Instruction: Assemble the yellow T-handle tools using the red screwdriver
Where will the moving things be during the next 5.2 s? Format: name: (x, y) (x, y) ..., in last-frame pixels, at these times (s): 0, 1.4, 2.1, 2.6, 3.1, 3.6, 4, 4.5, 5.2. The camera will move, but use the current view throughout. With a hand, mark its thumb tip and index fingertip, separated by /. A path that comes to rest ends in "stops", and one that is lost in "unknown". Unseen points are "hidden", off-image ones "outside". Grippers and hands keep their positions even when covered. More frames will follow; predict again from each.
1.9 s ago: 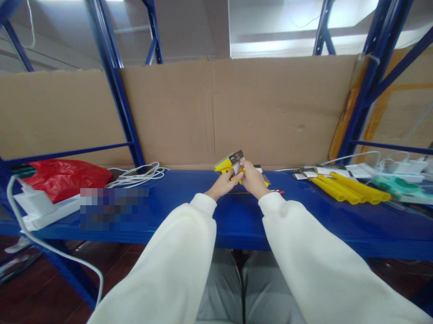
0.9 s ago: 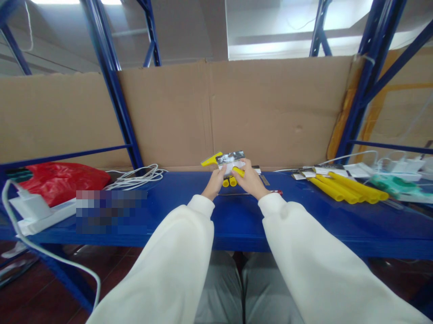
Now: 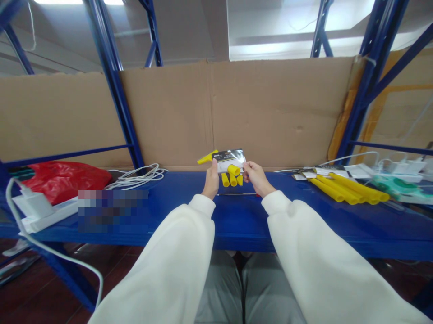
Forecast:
yellow T-handle tool: (222, 165) (215, 166) (209, 169) (208, 171) (214, 171) (218, 172) (217, 172) (214, 175) (216, 188)
black and white packaging card: (229, 161) (228, 163) (227, 165) (250, 159) (248, 167) stops
left hand: (216, 156)/(227, 160) (223, 162)/(218, 159) (217, 162)/(210, 157) (211, 166)/(205, 161) (218, 171)/(211, 161) (221, 170)/(215, 161) (220, 170)/(214, 162) (218, 168)/(215, 165) (220, 172)/(220, 170)
right hand: (239, 159)/(245, 168) (238, 159)/(245, 170) (239, 158)/(244, 167) (260, 158)/(264, 159) (256, 162)/(254, 162) (253, 170)/(256, 170) (259, 171)/(260, 169) (260, 178)/(257, 177) (260, 187)/(265, 189)

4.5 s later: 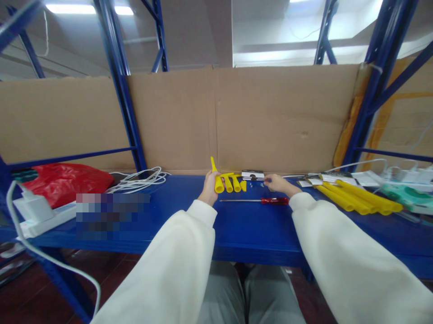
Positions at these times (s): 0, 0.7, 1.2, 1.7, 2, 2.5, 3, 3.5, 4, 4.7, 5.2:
yellow T-handle tool: (217, 179) (219, 192) (213, 196) (214, 195) (216, 196) (217, 199) stops
red screwdriver: (256, 201) (256, 201) (256, 199) (261, 188) (261, 185) stops
left hand: (221, 173)/(218, 169) (223, 177)/(223, 174) (223, 184)/(225, 180) (220, 183)/(223, 181) (222, 186)/(226, 187) (224, 188)/(227, 191) stops
right hand: (264, 183)/(261, 182) (264, 193)/(269, 195) (259, 204)/(261, 200) (266, 193)/(270, 192) (267, 190)/(270, 189) (268, 191)/(270, 190) (267, 191)/(269, 189) (270, 184)/(269, 184) stops

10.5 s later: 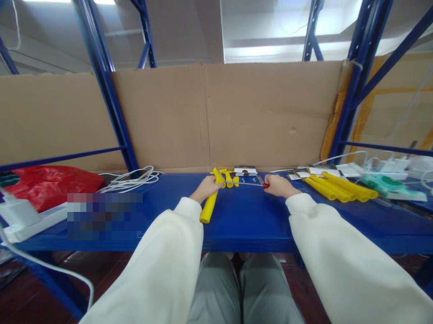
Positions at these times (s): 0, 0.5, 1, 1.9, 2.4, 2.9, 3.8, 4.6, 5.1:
left hand: (221, 186)/(222, 185) (221, 186)/(224, 185) (221, 185)/(223, 184) (226, 187)/(228, 186) (229, 187)/(230, 188) (228, 186)/(227, 188) stops
right hand: (267, 188)/(265, 186) (267, 187)/(265, 185) (270, 187)/(267, 186) (253, 186)/(250, 184) (233, 182)/(232, 184) (230, 183)/(230, 185) (256, 180)/(253, 182) (259, 186)/(262, 187) (259, 185)/(264, 187)

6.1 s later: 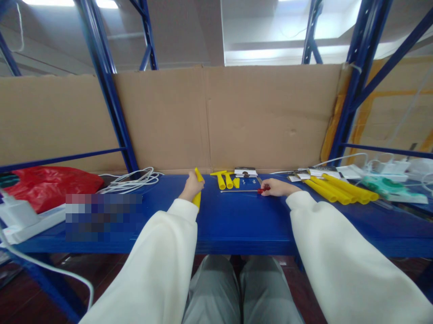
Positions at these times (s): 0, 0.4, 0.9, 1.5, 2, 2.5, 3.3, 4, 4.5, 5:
yellow T-handle tool: (198, 190) (203, 193) stops
red screwdriver: (251, 191) (247, 184) stops
left hand: (205, 181)/(198, 174) (212, 186)/(209, 177) (215, 186)/(213, 178) stops
right hand: (260, 195)/(263, 192) (256, 189)/(258, 187) (254, 186)/(255, 185) (256, 183)/(254, 182) (257, 186)/(254, 184) (257, 187)/(257, 186) (257, 187)/(257, 189) stops

